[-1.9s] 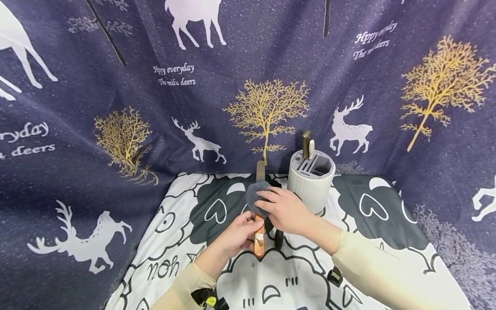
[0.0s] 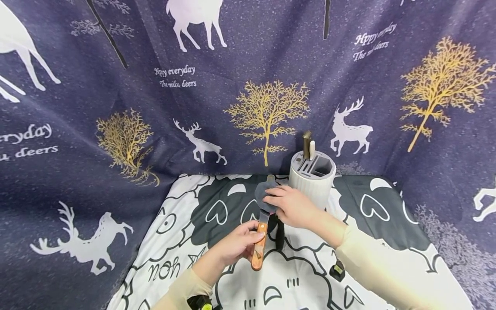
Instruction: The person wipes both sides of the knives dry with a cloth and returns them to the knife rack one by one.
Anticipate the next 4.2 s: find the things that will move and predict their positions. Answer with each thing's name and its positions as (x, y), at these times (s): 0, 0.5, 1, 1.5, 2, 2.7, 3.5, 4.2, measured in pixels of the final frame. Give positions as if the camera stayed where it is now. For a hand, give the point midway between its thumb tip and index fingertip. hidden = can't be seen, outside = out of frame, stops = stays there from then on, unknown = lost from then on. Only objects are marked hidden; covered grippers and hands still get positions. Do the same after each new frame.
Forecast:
grey and pink cloth: (263, 197) (259, 208) (257, 207) (263, 195) (270, 185) (263, 193) (255, 198) (278, 174)
right hand: (270, 204) (266, 217) (265, 217) (270, 202) (276, 192) (270, 201) (262, 208) (283, 177)

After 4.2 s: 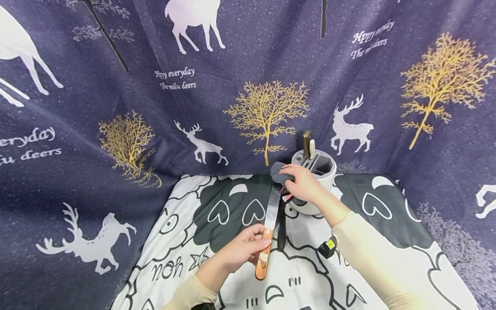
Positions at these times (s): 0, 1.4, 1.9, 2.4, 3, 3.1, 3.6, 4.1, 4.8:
long round-tipped knife with an orange wooden handle: (270, 224) (266, 209) (268, 213) (269, 213) (274, 222) (275, 222) (275, 220) (273, 214) (272, 209)
grey and pink cloth: (278, 173) (276, 215) (277, 220) (277, 213) (283, 198) (286, 193) (287, 188) (283, 196) (278, 207)
left hand: (270, 242) (269, 229) (269, 233) (271, 234) (273, 246) (273, 247) (270, 251) (271, 243) (270, 235)
right hand: (283, 177) (279, 205) (279, 202) (284, 196) (295, 184) (297, 181) (297, 177) (293, 184) (286, 194)

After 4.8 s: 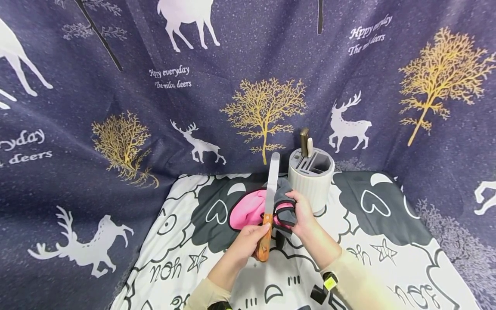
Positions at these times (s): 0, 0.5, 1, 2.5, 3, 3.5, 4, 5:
long round-tipped knife with an orange wooden handle: (270, 208) (268, 208) (270, 211) (273, 219) (269, 212) (269, 205) (272, 213) (278, 222)
grey and pink cloth: (276, 207) (275, 208) (278, 206) (287, 188) (278, 200) (276, 204) (280, 200) (294, 180)
left hand: (268, 235) (266, 233) (266, 236) (267, 249) (267, 240) (268, 231) (271, 242) (273, 250)
right hand: (284, 193) (282, 192) (291, 189) (299, 178) (290, 187) (290, 190) (292, 189) (311, 169)

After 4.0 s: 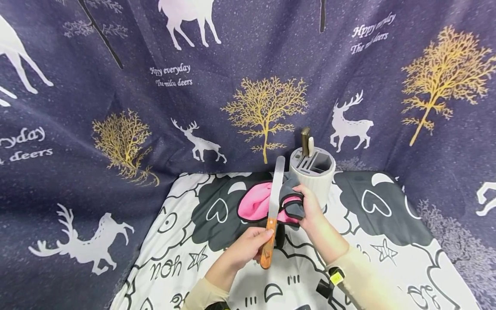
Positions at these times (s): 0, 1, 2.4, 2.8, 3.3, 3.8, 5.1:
long round-tipped knife with an orange wooden handle: (273, 213) (278, 221) (271, 208) (268, 194) (276, 179) (269, 187) (268, 197)
grey and pink cloth: (281, 200) (295, 180) (313, 181) (299, 197) (275, 201) (269, 209) (276, 222)
left hand: (272, 241) (273, 250) (264, 228) (266, 211) (272, 209) (271, 209) (269, 216)
right hand: (292, 189) (312, 169) (331, 163) (303, 182) (273, 209) (271, 220) (278, 243)

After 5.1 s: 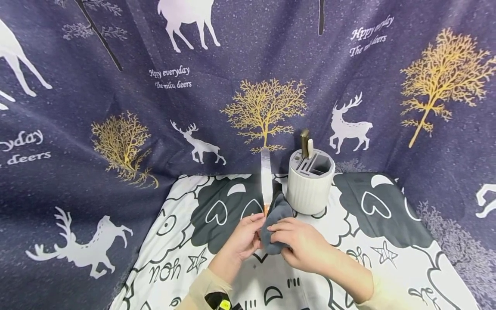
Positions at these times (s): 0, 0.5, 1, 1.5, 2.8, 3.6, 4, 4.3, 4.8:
long round-tipped knife with an orange wooden handle: (267, 199) (271, 196) (268, 203) (265, 201) (261, 200) (266, 204) (270, 210) (266, 206) (258, 203)
grey and pink cloth: (275, 224) (275, 217) (272, 228) (272, 237) (265, 240) (271, 236) (274, 228) (265, 233) (274, 226)
right hand: (277, 245) (277, 235) (275, 249) (274, 257) (267, 250) (268, 237) (271, 228) (269, 242) (268, 258)

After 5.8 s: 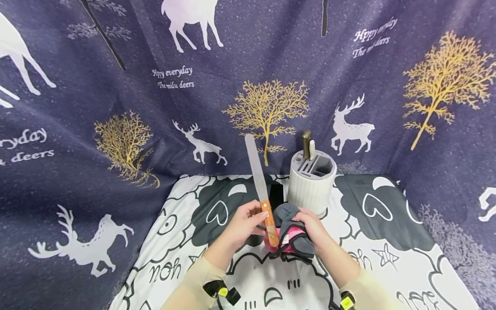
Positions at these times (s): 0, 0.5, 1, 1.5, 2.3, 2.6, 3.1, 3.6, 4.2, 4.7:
long round-tipped knife with an orange wooden handle: (263, 194) (269, 196) (266, 198) (262, 193) (270, 198) (272, 202) (273, 203) (269, 199) (266, 195) (272, 202)
grey and pink cloth: (291, 232) (283, 236) (282, 241) (280, 256) (283, 253) (286, 246) (285, 247) (282, 253) (282, 261) (288, 247)
left hand: (267, 213) (269, 216) (266, 218) (263, 211) (271, 218) (274, 222) (273, 223) (269, 217) (268, 212) (273, 221)
right hand: (289, 216) (281, 220) (279, 226) (278, 238) (283, 233) (282, 225) (281, 226) (280, 234) (281, 241) (284, 227)

